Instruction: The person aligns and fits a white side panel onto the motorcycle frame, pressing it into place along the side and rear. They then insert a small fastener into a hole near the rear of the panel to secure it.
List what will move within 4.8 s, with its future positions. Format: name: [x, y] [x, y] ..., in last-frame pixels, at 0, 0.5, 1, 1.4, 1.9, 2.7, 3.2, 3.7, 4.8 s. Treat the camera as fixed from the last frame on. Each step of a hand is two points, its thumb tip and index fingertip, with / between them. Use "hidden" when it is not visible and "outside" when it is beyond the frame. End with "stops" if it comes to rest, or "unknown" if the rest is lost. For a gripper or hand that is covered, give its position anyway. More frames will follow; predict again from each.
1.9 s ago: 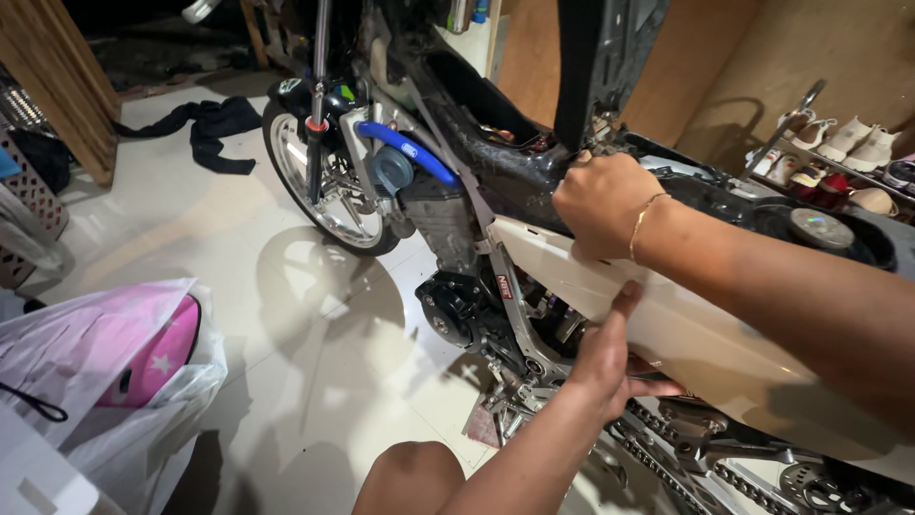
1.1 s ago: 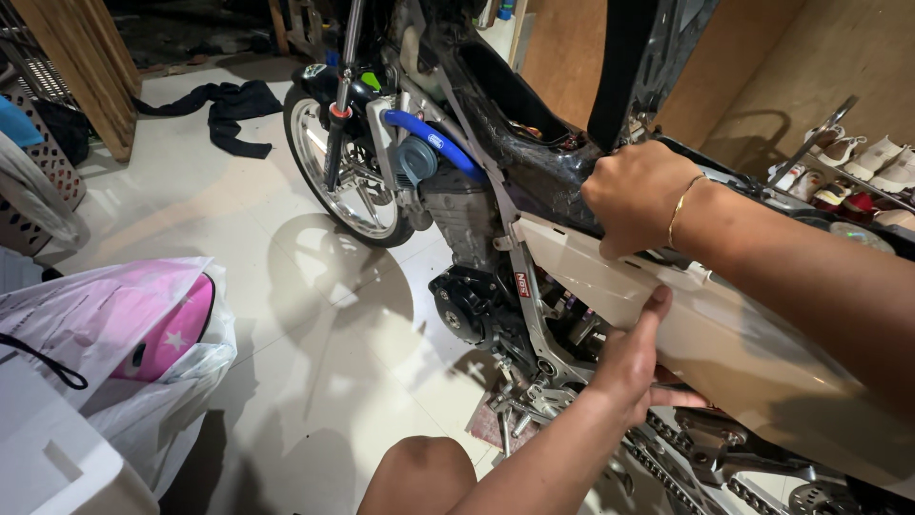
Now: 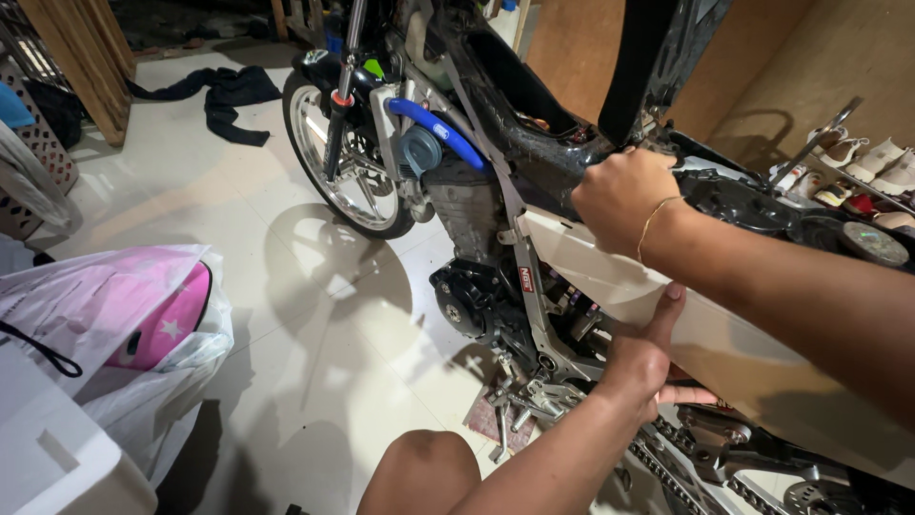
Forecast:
white motorcycle side panel: [801, 383] [796, 373] [801, 382] [842, 412] [866, 424] [849, 417] [869, 429] [837, 416] outside
left hand: [677, 291]/[660, 294] [679, 287]/[670, 306] [694, 301]/[676, 297] [707, 300]/[695, 303] [713, 300]/[699, 301] [709, 300]/[698, 303] [702, 299]/[702, 323] [712, 314]/[732, 317] [698, 322]/[716, 331]
right hand: [613, 220]/[613, 207] [622, 225]/[621, 211] [619, 244]/[621, 215] [636, 242]/[639, 199] [647, 237]/[658, 197] [644, 243]/[675, 193] [694, 201]/[713, 158] [694, 212]/[753, 210] [733, 272]/[814, 230]

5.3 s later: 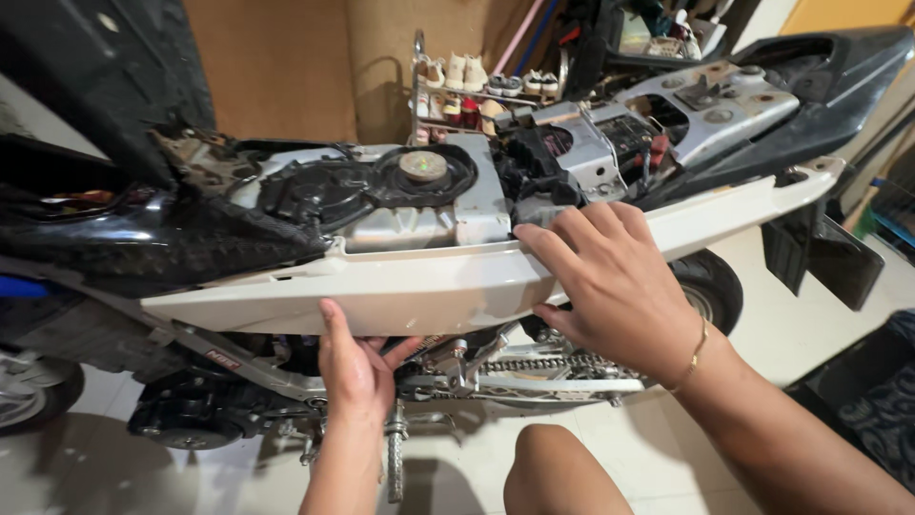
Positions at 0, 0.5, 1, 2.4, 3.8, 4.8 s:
white motorcycle side panel: [493, 282] [495, 283] [491, 276] [523, 278] [543, 252] [585, 297]
left hand: [321, 301]/[356, 285] [320, 306]/[351, 291] [307, 306]/[339, 290] [312, 325]/[328, 299] [343, 310]/[369, 270] [340, 327]/[374, 298]
right hand: [541, 315]/[524, 234] [530, 303]/[533, 228] [527, 291]/[531, 220] [218, 232]/[259, 223] [236, 182]/[247, 164] [220, 189]/[266, 156]

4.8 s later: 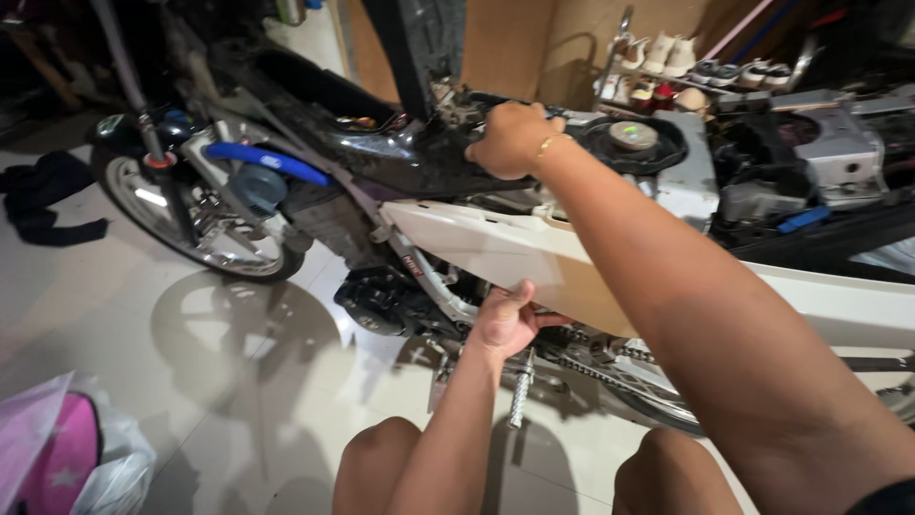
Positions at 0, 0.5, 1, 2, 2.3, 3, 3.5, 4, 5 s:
white motorcycle side panel: [786, 303] [811, 333] [725, 278] [704, 228] [706, 229] [707, 236] [693, 249] [659, 247] [647, 241]
left hand: [526, 282]/[554, 268] [541, 302]/[562, 285] [531, 288]/[542, 295] [520, 282]/[534, 270] [527, 280]/[543, 265] [516, 279]/[532, 272] [505, 294]/[527, 280] [505, 290]/[534, 280] [520, 287]/[547, 282]
right hand: [467, 158]/[498, 139] [469, 159]/[499, 142] [481, 148]/[485, 136] [448, 207]/[474, 161] [449, 189]/[473, 175] [434, 178]/[454, 169] [421, 210]/[455, 186] [423, 208]/[442, 202] [425, 211]/[447, 208]

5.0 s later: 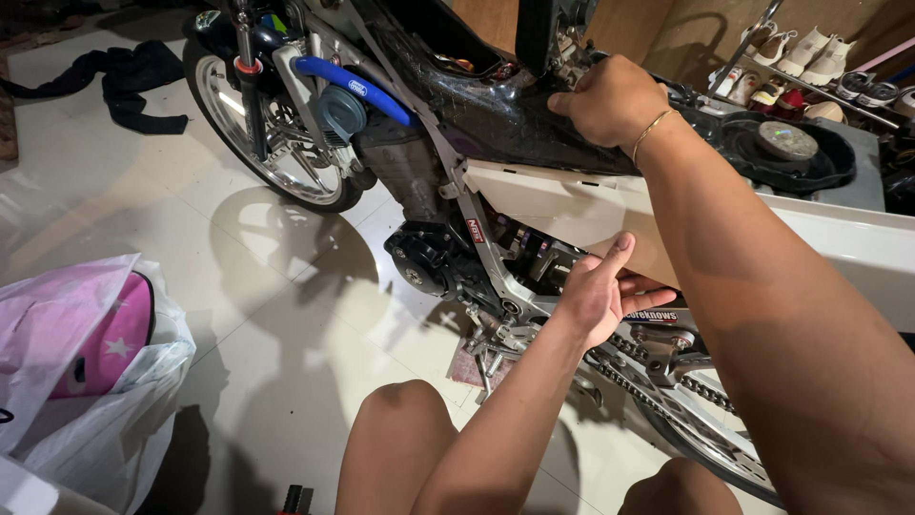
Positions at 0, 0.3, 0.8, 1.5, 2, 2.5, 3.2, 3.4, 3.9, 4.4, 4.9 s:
white motorcycle side panel: [822, 246] [824, 249] [820, 237] [838, 232] [850, 239] [850, 295] outside outside outside outside outside
left hand: [624, 234]/[655, 240] [624, 232]/[654, 238] [614, 225]/[642, 231] [609, 223]/[640, 245] [607, 224]/[640, 251] [609, 235]/[638, 248] [655, 176]/[654, 229] [792, 182]/[748, 244] [889, 201]/[852, 251] [855, 204]/[856, 256] [838, 237]/[835, 278]
right hand: [552, 103]/[578, 109] [555, 107]/[580, 114] [553, 107]/[580, 110] [554, 111]/[577, 105] [554, 117]/[579, 111] [593, 176]/[635, 119] outside outside outside outside outside

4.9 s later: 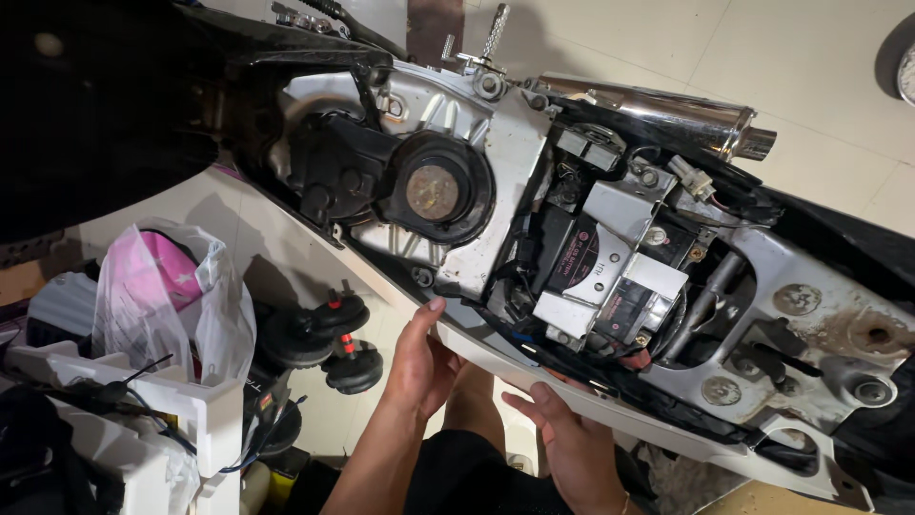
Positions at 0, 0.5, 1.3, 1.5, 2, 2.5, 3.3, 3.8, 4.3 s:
white motorcycle side panel: [493, 360] [494, 357] [488, 355] [489, 357] [489, 358] [487, 361] [499, 363] [501, 360] [517, 345]
left hand: [437, 300]/[460, 303] [434, 301]/[452, 305] [414, 282]/[449, 271] [414, 284]/[446, 272] [410, 286]/[442, 277] [413, 286]/[440, 277] [469, 324]/[493, 326] [508, 343]/[517, 353] [559, 353]/[577, 356]
right hand: [543, 385]/[537, 361] [535, 384]/[530, 359] [528, 385]/[523, 363] [528, 387]/[532, 358] [521, 386]/[520, 367] [521, 388]/[524, 370] [553, 394]/[559, 361] [573, 402]/[571, 370] [612, 407]/[616, 374]

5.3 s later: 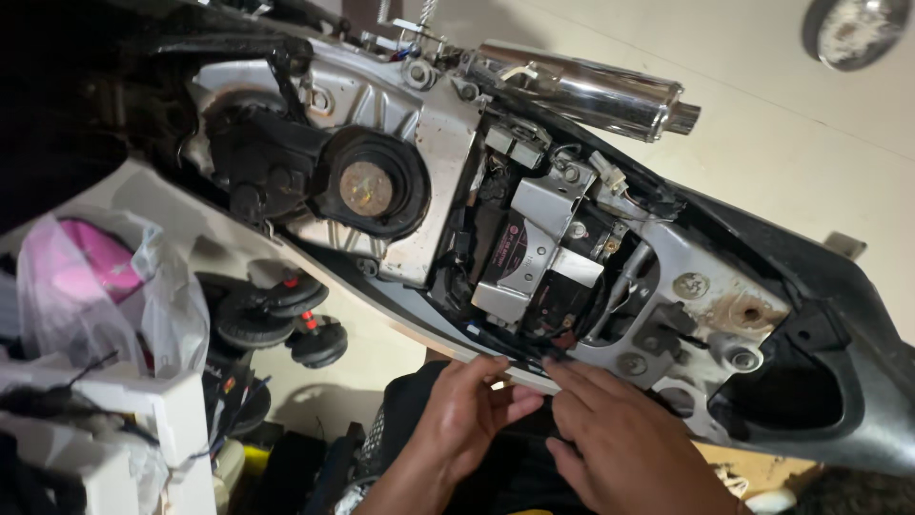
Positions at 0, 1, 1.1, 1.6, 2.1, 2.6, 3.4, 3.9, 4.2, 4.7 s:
white motorcycle side panel: [436, 343] [469, 350] [470, 351] [466, 348] [464, 348] [471, 342] [477, 340] [471, 342] [469, 338] [479, 336]
left hand: [500, 358]/[512, 362] [518, 361]/[531, 370] [520, 359]/[531, 371] [523, 355]/[528, 366] [522, 355]/[535, 356] [529, 349]/[536, 353] [550, 347]/[570, 347] [566, 355]/[566, 336] [565, 353]/[569, 333] [530, 327]/[563, 347]
right hand: [555, 450]/[564, 413] [580, 450]/[571, 390] [585, 451]/[572, 390] [590, 454]/[572, 384] [595, 464]/[597, 412] [593, 464]/[598, 413] [618, 455]/[647, 431] [633, 453]/[648, 423] [641, 462]/[658, 431] [622, 434]/[621, 394]

